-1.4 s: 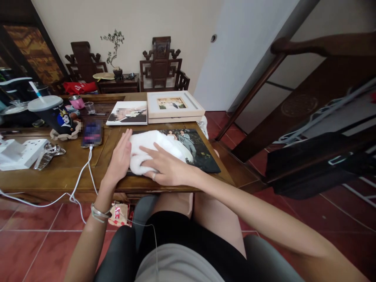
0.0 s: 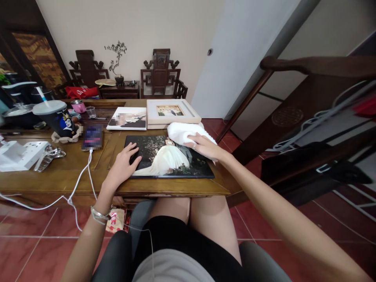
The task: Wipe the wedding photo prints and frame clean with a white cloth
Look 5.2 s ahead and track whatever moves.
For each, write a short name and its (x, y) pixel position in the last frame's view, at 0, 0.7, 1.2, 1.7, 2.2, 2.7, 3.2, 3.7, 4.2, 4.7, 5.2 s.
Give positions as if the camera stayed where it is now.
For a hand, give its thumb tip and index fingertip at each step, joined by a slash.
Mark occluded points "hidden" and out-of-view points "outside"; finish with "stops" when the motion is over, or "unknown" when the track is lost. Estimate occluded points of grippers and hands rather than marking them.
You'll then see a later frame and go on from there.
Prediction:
white cloth: (188, 134) (184, 135) (199, 166) (185, 133) (183, 168) (178, 136) (192, 161) (158, 140) (185, 160) (157, 134) (250, 140)
large wedding photo print with stand on its white back: (167, 157) (168, 156) (165, 156) (168, 157) (165, 155) (166, 157) (165, 156) (169, 156) (160, 157) (161, 147) (207, 112)
left hand: (141, 156)/(141, 149) (141, 156)/(141, 146) (141, 156)/(140, 146) (141, 157)/(140, 146) (139, 156)/(140, 147) (138, 154)/(139, 146) (137, 154)/(139, 147) (132, 147)/(132, 137) (108, 134)/(111, 128) (82, 105)/(89, 89) (148, 148)/(151, 147)
right hand: (185, 144)/(182, 146) (181, 146)/(178, 146) (198, 188)/(198, 194) (178, 140)/(174, 142) (188, 192)/(184, 196) (164, 146)/(160, 143) (191, 180)/(187, 184) (147, 153)/(142, 151) (181, 183)/(178, 183) (156, 159)/(140, 152) (229, 119)/(250, 104)

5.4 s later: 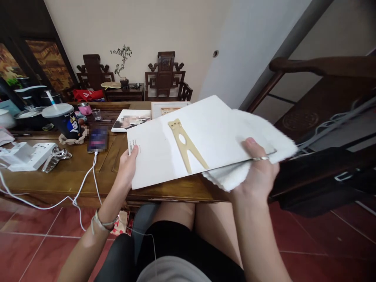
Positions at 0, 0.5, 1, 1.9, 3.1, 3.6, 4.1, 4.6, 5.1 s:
white cloth: (258, 145) (215, 133) (192, 148) (193, 150) (191, 139) (204, 167) (189, 139) (202, 165) (192, 143)
large wedding photo print with stand on its white back: (191, 143) (173, 157) (167, 159) stops
left hand: (139, 146)/(142, 147) (138, 147)/(138, 151) (143, 155)/(133, 157) (145, 160)/(139, 150) (145, 159)/(145, 150) stops
right hand: (241, 141)/(252, 135) (221, 158)/(218, 159) (202, 166)/(183, 163) (198, 166)/(178, 161) (199, 154)/(181, 152) (226, 193)/(197, 191) (193, 151)/(177, 148) (219, 187)/(194, 184) (197, 157)/(180, 154)

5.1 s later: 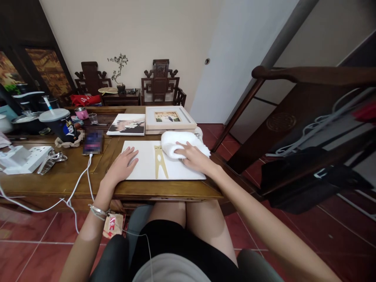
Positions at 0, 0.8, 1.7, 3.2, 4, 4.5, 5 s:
white cloth: (183, 145) (180, 138) (182, 141) (188, 163) (187, 168) (167, 151) (162, 156)
right hand: (187, 158)/(172, 155) (183, 149)/(170, 148) (184, 153)/(171, 149) (200, 182)/(180, 180) (200, 191)/(177, 187) (165, 167)/(151, 161) (167, 171)/(150, 166)

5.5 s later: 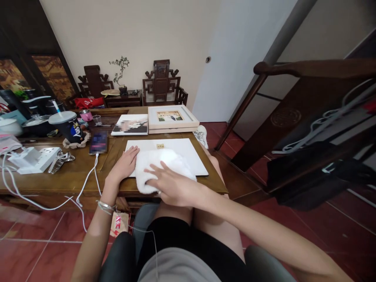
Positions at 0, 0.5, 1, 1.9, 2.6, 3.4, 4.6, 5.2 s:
white cloth: (162, 168) (159, 143) (159, 161) (160, 144) (179, 137) (182, 139) (180, 138) (189, 160)
right hand: (161, 188)/(146, 184) (154, 155)/(145, 151) (165, 178)/(149, 176) (159, 152)/(152, 152) (180, 141)/(172, 141) (186, 149)/(183, 151) (182, 146)/(177, 149) (203, 173)/(196, 176)

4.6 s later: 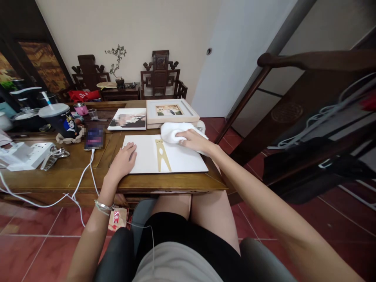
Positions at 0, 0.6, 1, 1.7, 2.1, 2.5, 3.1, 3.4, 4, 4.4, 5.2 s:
white cloth: (179, 133) (189, 156) (180, 133) (181, 141) (174, 151) (173, 156) (166, 161) (162, 156) (161, 165) (156, 143) (156, 156)
right hand: (181, 142)/(176, 145) (203, 169)/(195, 172) (183, 140)/(177, 141) (179, 147)/(173, 149) (176, 165)/(162, 165) (178, 168)/(165, 171) (168, 179)/(155, 178) (164, 168)/(151, 169) (161, 184)/(149, 181) (154, 156)/(144, 153) (163, 166)/(156, 171)

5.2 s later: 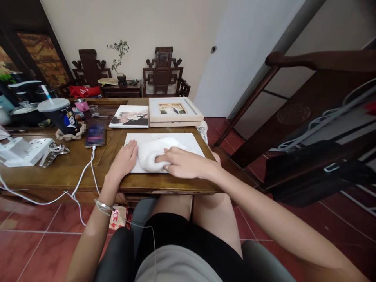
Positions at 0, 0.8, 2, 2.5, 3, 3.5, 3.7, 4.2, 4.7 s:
white cloth: (160, 155) (161, 132) hidden (201, 168) (187, 131) (200, 168) (192, 154) (181, 152) (173, 141)
right hand: (167, 166)/(160, 171) (159, 134)/(153, 134) unknown

